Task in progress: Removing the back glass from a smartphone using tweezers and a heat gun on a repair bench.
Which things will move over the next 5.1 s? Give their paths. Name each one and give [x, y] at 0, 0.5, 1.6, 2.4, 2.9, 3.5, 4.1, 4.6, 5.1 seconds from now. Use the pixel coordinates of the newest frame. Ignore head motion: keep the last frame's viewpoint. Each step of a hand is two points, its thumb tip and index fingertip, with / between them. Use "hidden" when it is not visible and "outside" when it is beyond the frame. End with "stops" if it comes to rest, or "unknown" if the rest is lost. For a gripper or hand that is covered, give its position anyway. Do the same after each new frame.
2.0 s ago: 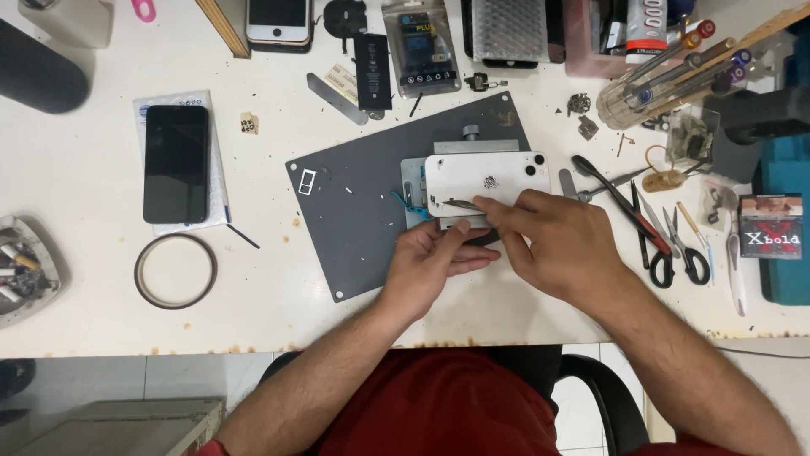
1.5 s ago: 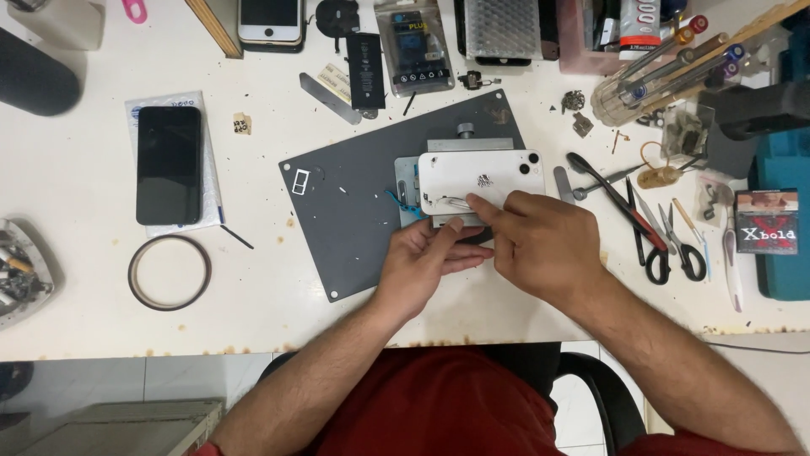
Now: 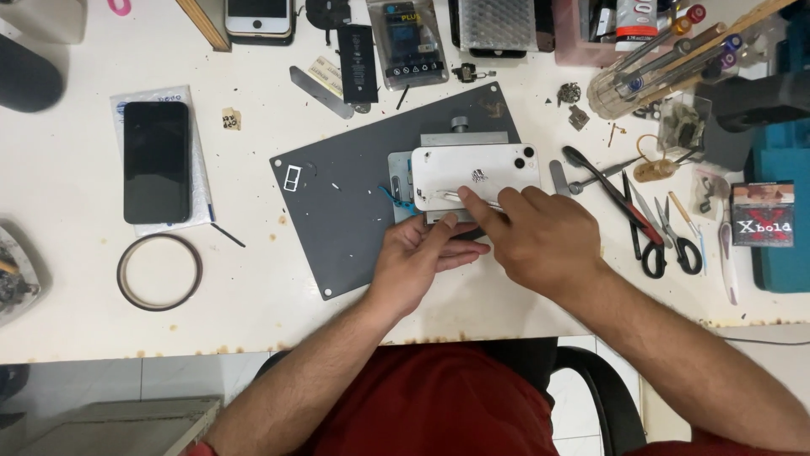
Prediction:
metal scalpel: [471, 200] [468, 203] [488, 199] [491, 222] [603, 188] [576, 195] [592, 240] [571, 231] [549, 189]
white iPhone: [475, 176] [475, 176] [475, 176] [489, 179] [507, 193] [507, 193] [507, 193] [498, 192] [460, 185]
metal phone clamp fixture: [459, 182] [460, 185] [462, 186] [474, 187] [486, 198] [486, 198] [486, 198] [483, 200] [452, 198]
dark gray work mat: [397, 191] [397, 191] [397, 191] [397, 191] [411, 195] [417, 192] stops
left hand: [454, 216]/[468, 223] [455, 216]/[469, 223] [455, 217]/[470, 228] [469, 224]/[478, 241] [350, 214]/[319, 208] [322, 221]/[298, 218] [405, 158]/[400, 157] [454, 141]/[436, 173] [409, 161]/[402, 189]
right hand: [504, 223]/[470, 197] [499, 217]/[470, 201] [505, 213]/[497, 194] [504, 239]/[499, 219] [582, 199]/[583, 210] [550, 220]/[561, 217] [546, 253]/[565, 259] [532, 224]/[553, 230] [506, 192]/[528, 193]

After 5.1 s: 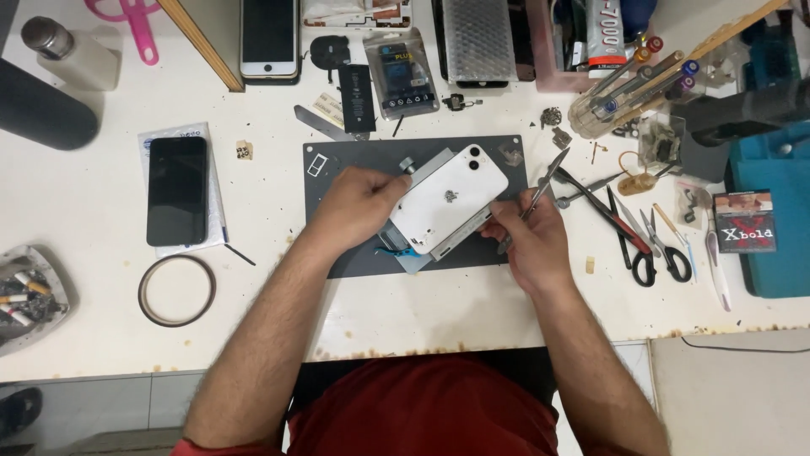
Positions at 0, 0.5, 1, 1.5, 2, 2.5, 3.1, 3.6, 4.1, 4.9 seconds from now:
metal scalpel: [534, 200] [481, 242] [463, 245] [466, 249] [461, 248] [460, 248] [460, 245] [462, 248] [458, 246] [559, 255]
left hand: [402, 178]/[398, 204] [433, 266]/[378, 201] [416, 261]/[403, 246] [421, 267]/[393, 245] [422, 267]/[397, 246] [422, 268]/[399, 250] [421, 269]/[398, 253] [420, 268]/[397, 252] [419, 267]/[396, 250] [376, 278]/[371, 289]
right hand: [495, 204]/[515, 205] [496, 252]/[488, 230] [478, 261]/[470, 242] [484, 264]/[472, 248] [482, 262]/[463, 250] [483, 263]/[460, 250] [487, 264]/[459, 244] [487, 262]/[461, 249] [487, 263]/[457, 242] [603, 229]/[604, 220]

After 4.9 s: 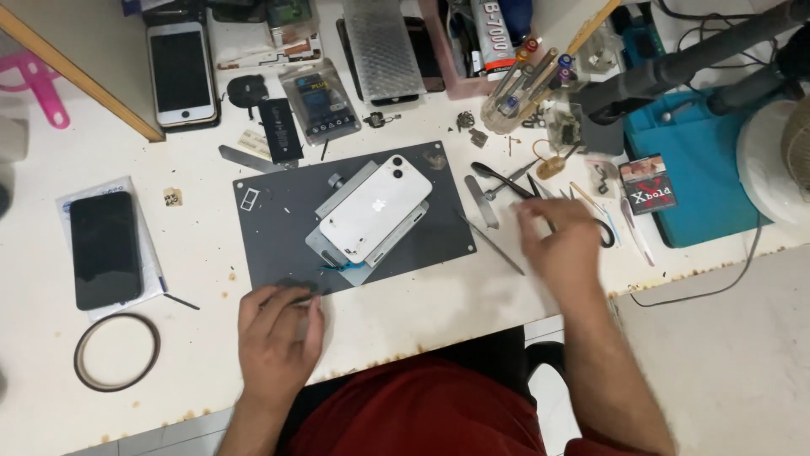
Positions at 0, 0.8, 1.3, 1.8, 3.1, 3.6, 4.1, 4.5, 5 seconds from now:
black heat gun with ribbed hose: [696, 58] [600, 88] [481, 125] [360, 178] [331, 180] [333, 179] [322, 182] [334, 172] [338, 171]
left hand: [313, 298]/[311, 310] [296, 308]/[298, 285] [294, 307]/[293, 288] stops

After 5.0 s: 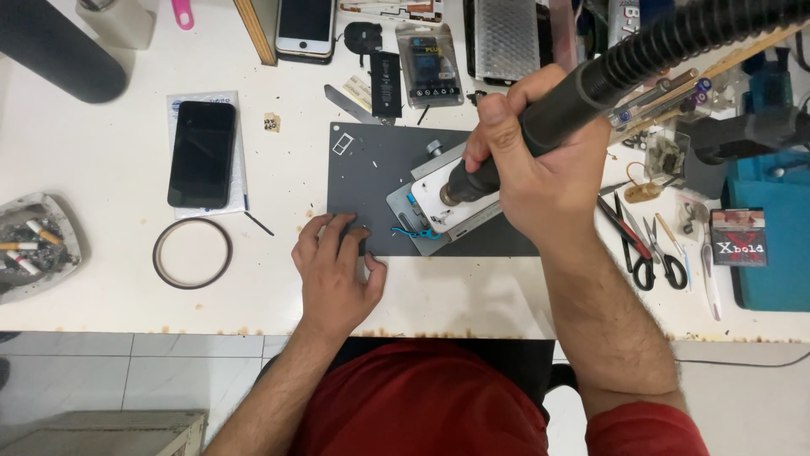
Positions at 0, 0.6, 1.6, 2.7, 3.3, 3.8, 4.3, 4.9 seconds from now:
black heat gun with ribbed hose: [542, 125] [522, 127] [536, 127] [534, 133] [536, 125] [536, 129] [535, 129] [533, 135]
right hand: [486, 97]/[506, 117] [471, 93]/[487, 114] [477, 98]/[498, 115] [487, 101]/[502, 122] [485, 94]/[506, 112] [490, 94]/[511, 112] [484, 96]/[508, 114] [483, 106]/[502, 120]

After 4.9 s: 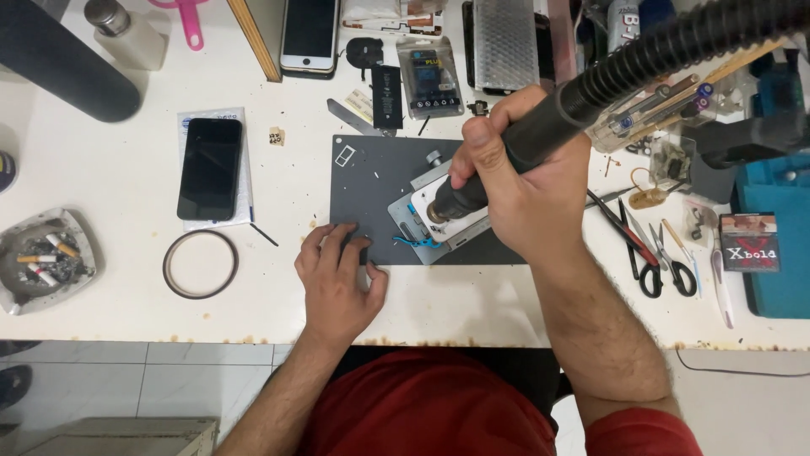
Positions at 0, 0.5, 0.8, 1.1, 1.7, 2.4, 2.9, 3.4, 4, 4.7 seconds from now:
metal scalpel: hidden hidden hidden hidden hidden [570, 257] [570, 257] [570, 257] [559, 249] [529, 225]
black heat gun with ribbed hose: [521, 147] [521, 147] [532, 137] [527, 138] [526, 141] [784, 120] outside outside [777, 127] [777, 127]
left hand: [369, 264]/[368, 245] [368, 264]/[368, 247] [369, 264]/[368, 246] [369, 264]/[368, 246] [369, 263]/[368, 246] [369, 264]/[370, 247] [369, 265]/[369, 248] [370, 266]/[370, 248] [416, 302]/[432, 288] [452, 246]/[466, 249]

